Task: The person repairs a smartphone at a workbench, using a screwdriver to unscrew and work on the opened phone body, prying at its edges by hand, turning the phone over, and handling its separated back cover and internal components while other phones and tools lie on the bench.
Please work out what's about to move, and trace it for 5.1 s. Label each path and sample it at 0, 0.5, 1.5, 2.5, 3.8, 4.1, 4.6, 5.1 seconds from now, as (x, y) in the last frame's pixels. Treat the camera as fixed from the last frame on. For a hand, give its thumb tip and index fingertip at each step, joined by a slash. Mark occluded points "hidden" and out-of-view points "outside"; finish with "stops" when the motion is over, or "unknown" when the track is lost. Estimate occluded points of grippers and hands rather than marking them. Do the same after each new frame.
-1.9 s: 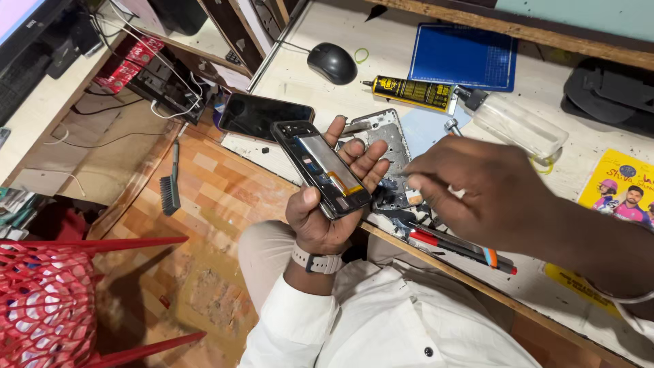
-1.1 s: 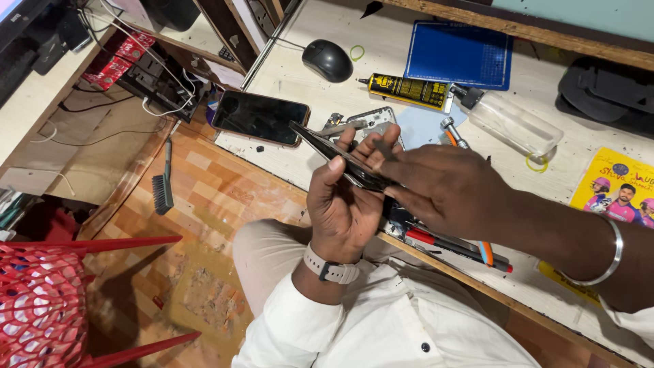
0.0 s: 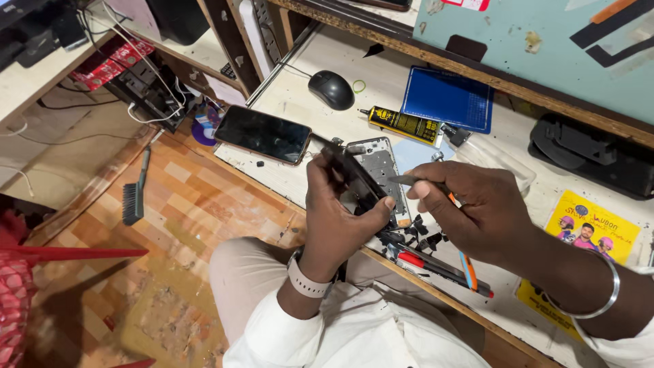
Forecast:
black smartphone with exposed battery: (353, 180) (355, 172) (369, 173) (376, 175) (379, 176) (379, 178) (409, 186) (407, 193)
flat metal blade: (403, 180) (405, 206) (398, 197) (407, 177) (413, 170) (414, 174) (469, 160) (461, 175)
left hand: (391, 198)/(343, 156) (389, 205)/(341, 153) (391, 207)/(352, 156) (391, 213)/(360, 157) (391, 211)/(350, 149) (382, 214)/(359, 156) (387, 220)/(379, 156) (390, 226)/(384, 161)
right hand: (424, 191)/(411, 183) (414, 198)/(411, 178) (407, 208)/(406, 214) (411, 190)/(414, 186) (418, 181)/(422, 178) (419, 186)/(425, 184) (445, 170)/(445, 165) (444, 184)/(442, 176)

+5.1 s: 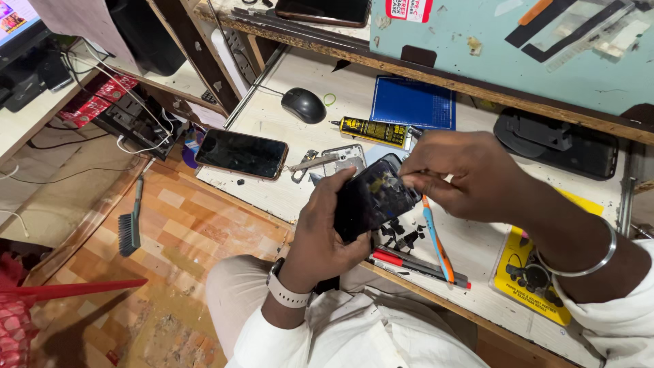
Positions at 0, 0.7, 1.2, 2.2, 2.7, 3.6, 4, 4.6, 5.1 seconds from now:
black smartphone with exposed battery: (376, 196) (387, 184) (382, 195) (383, 179) (365, 193) (362, 200) (350, 211) (327, 210) (325, 207)
flat metal blade: (424, 174) hidden hidden hidden hidden hidden (392, 221) hidden hidden
left hand: (365, 229)/(351, 168) (374, 237)/(362, 172) (383, 240)/(363, 170) (343, 196)/(345, 164) (326, 183)/(369, 181) (341, 190)/(339, 158) (342, 194)/(341, 155) (315, 185)/(317, 152) (317, 193)/(314, 147)
right hand: (409, 184)/(407, 177) (399, 227)/(377, 140) (393, 236)/(380, 159) (407, 163)/(393, 148) (390, 175)/(376, 152) (389, 197)/(373, 146) (387, 237)/(356, 156) (351, 272)/(348, 187) (354, 255)/(348, 187)

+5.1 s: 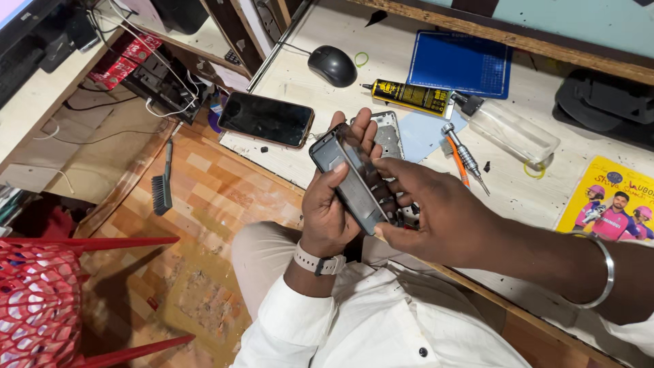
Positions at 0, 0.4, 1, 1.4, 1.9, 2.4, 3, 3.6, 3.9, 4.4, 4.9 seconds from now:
black smartphone with exposed battery: (353, 180) (372, 173) (380, 171) (380, 169) (383, 172) (381, 173) (386, 180) (381, 181) (407, 165) (399, 165) (384, 163)
left hand: (344, 165)/(342, 113) (365, 171)/(344, 114) (390, 185)/(352, 122) (380, 185)/(342, 117) (377, 183)/(344, 117) (387, 194)/(352, 121) (382, 199)/(364, 120) (385, 178)/(354, 125) (378, 165)/(360, 125) (389, 170)/(389, 155) (362, 157)/(377, 146)
right hand: (381, 233)/(378, 160) (393, 211)/(374, 162) (404, 191)/(403, 156) (404, 176)/(400, 162) (407, 198)/(386, 153) (400, 215)/(400, 160) (391, 222)/(386, 170) (395, 221)/(384, 153) (413, 176)/(387, 150) (413, 167)/(413, 122) (423, 161)/(410, 122)

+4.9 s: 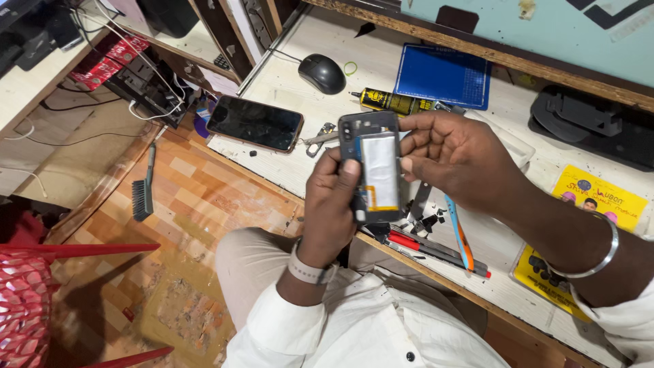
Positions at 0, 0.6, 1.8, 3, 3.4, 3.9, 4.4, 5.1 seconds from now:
black smartphone with exposed battery: (372, 168) (340, 165) (347, 167) (352, 171) (349, 171) (362, 173) (355, 171) (352, 170)
silver precision screwdriver: hidden (443, 139) (402, 150) (402, 158) (424, 154) (433, 166) (417, 179) (406, 178)
left hand: (351, 162)/(365, 152) (293, 152)/(348, 130) (310, 157)/(362, 146) (319, 161)/(371, 155) (318, 159)/(366, 146) (318, 151)/(383, 152) (309, 151)/(374, 144) (313, 153)/(370, 142)
right hand: (409, 166)/(397, 130) (447, 157)/(446, 133) (407, 160)/(420, 150) (403, 173)/(395, 142) (426, 164)/(418, 145) (430, 178)/(422, 155) (415, 192)/(399, 174) (410, 190)/(408, 175)

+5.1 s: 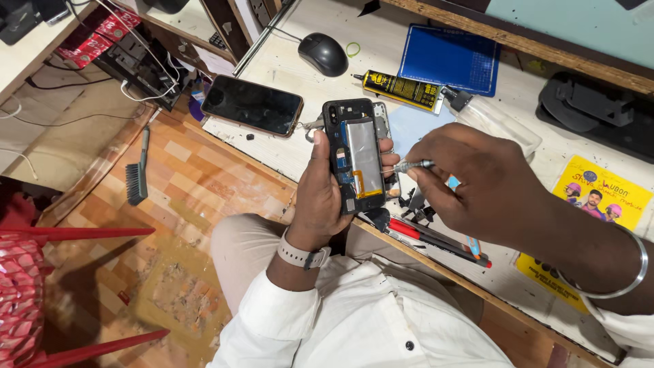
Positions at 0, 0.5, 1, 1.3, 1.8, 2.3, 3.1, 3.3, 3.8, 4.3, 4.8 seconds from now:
black smartphone with exposed battery: (354, 156) (354, 156) (350, 154) (348, 153) (347, 154) (347, 153) (364, 161) (365, 160) (331, 147) (329, 149) (375, 153)
silver precision screwdriver: (413, 165) (401, 168) (401, 171) (393, 174) (397, 171) (401, 168) (422, 156) (444, 142) (407, 135) (409, 130) hidden
left hand: (313, 137)/(373, 127) (313, 136)/(374, 128) (312, 138)/(368, 131) (311, 138)/(367, 130) (310, 142)/(365, 130) (308, 138)/(365, 127) (316, 133)/(385, 137) (319, 132)/(383, 131) (315, 132)/(350, 136) (310, 135)/(350, 139) (358, 163)/(374, 127)
right hand: (413, 178)/(412, 162) (412, 181)/(409, 167) (400, 192)/(405, 165) (394, 209)/(395, 166) (421, 188)/(397, 169) (414, 178)/(394, 163) (428, 168)/(424, 150) (458, 155)/(447, 139) (431, 180)/(419, 160) (413, 167)/(417, 156) (402, 158)/(389, 136)

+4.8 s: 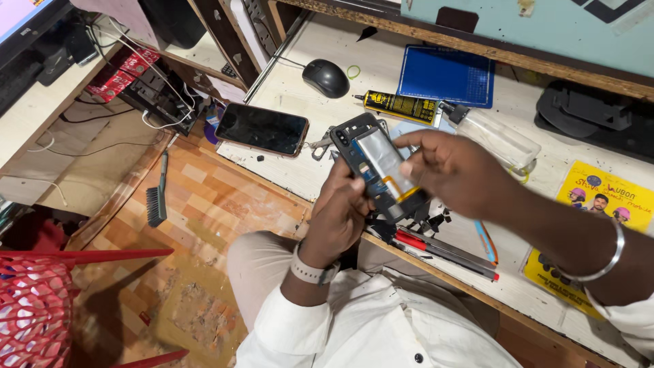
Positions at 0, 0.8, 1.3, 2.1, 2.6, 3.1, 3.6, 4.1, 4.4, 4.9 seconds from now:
black smartphone with exposed battery: (378, 168) (386, 166) (375, 169) (354, 178) (369, 180) (391, 221) outside outside (579, 367) (579, 363)
left hand: (361, 178)/(375, 143) (391, 189)/(362, 140) (394, 188)/(365, 145) (362, 159)/(365, 153) (372, 158)/(381, 163) (380, 185)/(395, 196) (575, 315)/(601, 365) (589, 333)/(651, 343) (570, 320)/(621, 334) (569, 324)/(623, 320)
right hand: (404, 171)/(391, 151) (408, 167)/(387, 156) (418, 188)/(383, 182) outside outside outside outside outside outside outside

